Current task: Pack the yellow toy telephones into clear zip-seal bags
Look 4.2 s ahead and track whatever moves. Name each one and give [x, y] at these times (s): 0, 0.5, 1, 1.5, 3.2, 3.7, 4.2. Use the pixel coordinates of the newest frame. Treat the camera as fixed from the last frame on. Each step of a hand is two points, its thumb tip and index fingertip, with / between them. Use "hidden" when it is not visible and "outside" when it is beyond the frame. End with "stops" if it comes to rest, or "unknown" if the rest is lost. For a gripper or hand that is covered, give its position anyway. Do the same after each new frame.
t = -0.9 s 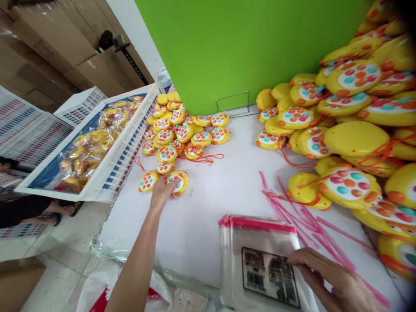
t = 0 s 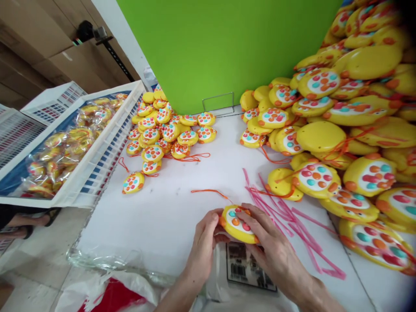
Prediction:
yellow toy telephone: [240, 224] [263, 231] [279, 250] [252, 229] [255, 268] [250, 263] [252, 263]
pink backing strip: hidden hidden hidden hidden [255, 226] [278, 228] [302, 230]
left hand: [217, 215]/[228, 214] [249, 244]/[250, 228] [242, 239]/[247, 227] [247, 251]/[253, 247] [234, 233]/[243, 239] [223, 228]/[226, 233] [226, 228]/[229, 234]
right hand: [254, 236]/[237, 214] [267, 241]/[265, 221] [293, 260]/[286, 234] [261, 243]/[254, 217] [256, 225]/[251, 227] unknown

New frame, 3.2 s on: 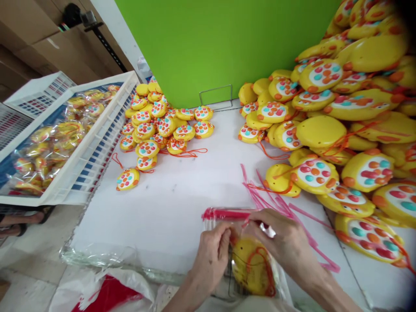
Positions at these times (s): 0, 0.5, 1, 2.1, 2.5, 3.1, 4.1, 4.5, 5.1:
yellow toy telephone: [252, 264] [247, 258] [249, 259] [249, 266] [84, 173] hidden hidden hidden hidden
yellow toy telephone: [127, 179] [127, 179] [127, 179] [127, 179] [127, 179] [129, 179] [247, 236] [256, 242] [265, 240]
clear zip-seal bag: [250, 262] [246, 254] [241, 257] [233, 266] [70, 179] hidden hidden hidden hidden
pink backing strip: [252, 222] [275, 224] [298, 225] hidden hidden hidden hidden hidden hidden
left hand: [231, 230]/[240, 235] [220, 225]/[223, 229] [223, 225]/[226, 230] [217, 237]/[209, 242] [58, 197]/[42, 200] [128, 175]/[123, 180] [234, 221]/[239, 219] [228, 233]/[237, 236] [245, 244]/[248, 238]

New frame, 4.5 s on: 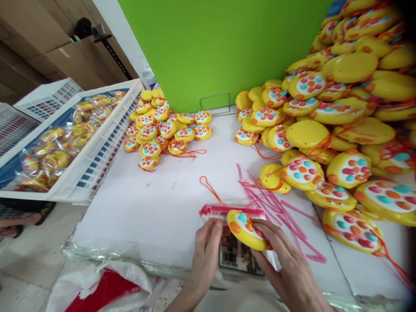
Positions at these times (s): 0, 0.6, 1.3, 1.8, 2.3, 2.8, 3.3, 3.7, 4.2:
yellow toy telephone: [247, 230] [256, 229] [265, 212] [271, 245] [242, 218] [239, 226] [242, 256] [245, 260] [242, 258]
pink backing strip: hidden hidden hidden hidden hidden hidden hidden [237, 215] [246, 209]
left hand: [223, 224]/[231, 227] [239, 237]/[242, 231] [238, 233]/[241, 221] [236, 232]/[240, 220] [239, 240]/[241, 239] [219, 215]/[223, 220] [222, 213]/[226, 222] [219, 214]/[223, 224] [221, 219]/[225, 224]
right hand: [258, 247]/[253, 225] [266, 244]/[266, 222] [276, 221]/[272, 205] [286, 261]/[278, 233] [255, 231]/[249, 207] [256, 234]/[243, 210] [247, 236]/[245, 243] [242, 234]/[243, 243] [249, 214]/[243, 204]

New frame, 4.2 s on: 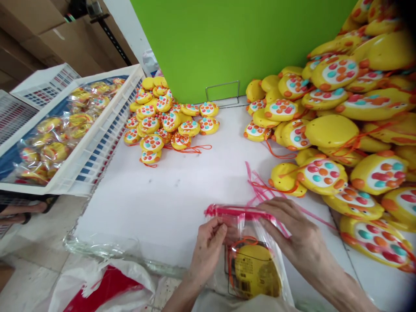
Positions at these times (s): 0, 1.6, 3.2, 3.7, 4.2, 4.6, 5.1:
yellow toy telephone: [255, 271] [256, 268] [135, 169] hidden hidden hidden hidden
yellow toy telephone: [189, 128] [189, 128] [189, 128] [190, 126] [201, 150] [248, 226] [258, 230]
clear zip-seal bag: [251, 263] [251, 260] [125, 172] hidden hidden hidden hidden
left hand: [229, 223]/[234, 229] [227, 228]/[228, 233] [98, 182]/[85, 188] [194, 138]/[192, 123] [195, 159]/[200, 144] [246, 233]/[248, 212] [228, 240]/[235, 243]

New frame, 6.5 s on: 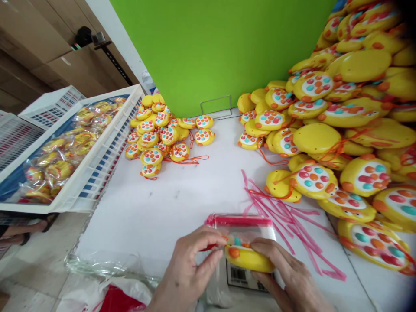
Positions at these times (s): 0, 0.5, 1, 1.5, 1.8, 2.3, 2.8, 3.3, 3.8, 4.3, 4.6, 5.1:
yellow toy telephone: [250, 255] [250, 262] [272, 221] [272, 219] [266, 222] [247, 229] [253, 238] [260, 287] [257, 281] stops
clear zip-seal bag: [245, 272] [245, 272] [245, 272] [245, 272] [247, 265] [253, 273] [250, 276] [258, 279] [252, 275] [254, 275] [253, 277] [253, 273]
left hand: [225, 257]/[233, 253] [253, 239]/[260, 242] [238, 246]/[241, 242] [247, 251]/[251, 242] [244, 246]/[247, 234] [250, 257]/[255, 252] [228, 228]/[229, 231] [234, 233]/[236, 242] [230, 233]/[232, 239] [232, 238]/[241, 236] [234, 242]/[243, 250] [231, 240]/[239, 244]
right hand: [259, 268]/[249, 250] [260, 273]/[250, 245] [282, 233]/[276, 216] [282, 230]/[277, 215] [278, 232]/[275, 219] [259, 242]/[255, 221] [273, 251]/[266, 220] [257, 265]/[254, 274] [262, 260]/[246, 259] [241, 237]/[237, 243] [236, 242]/[233, 245] [248, 234]/[247, 240]

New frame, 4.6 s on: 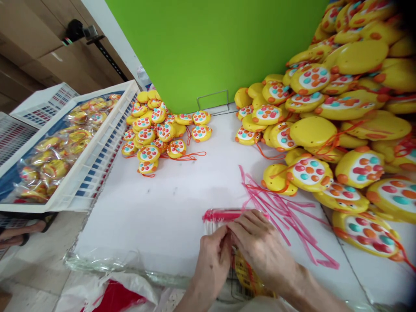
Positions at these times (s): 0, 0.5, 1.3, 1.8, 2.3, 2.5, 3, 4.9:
yellow toy telephone: [201, 133] [201, 133] [201, 133] [201, 133] [201, 133] [201, 133] [201, 133] [208, 165]
pink backing strip: [232, 225] [236, 224] [290, 203] hidden hidden hidden hidden hidden
left hand: [231, 235]/[240, 243] [228, 234]/[236, 237] [221, 232]/[228, 236] [221, 234]/[226, 237] [224, 235]/[227, 241] [225, 235]/[228, 241] [216, 234]/[216, 236] [198, 167]/[206, 161]
right hand: [233, 235]/[230, 238] [245, 227]/[243, 233] [300, 202]/[297, 200] unknown

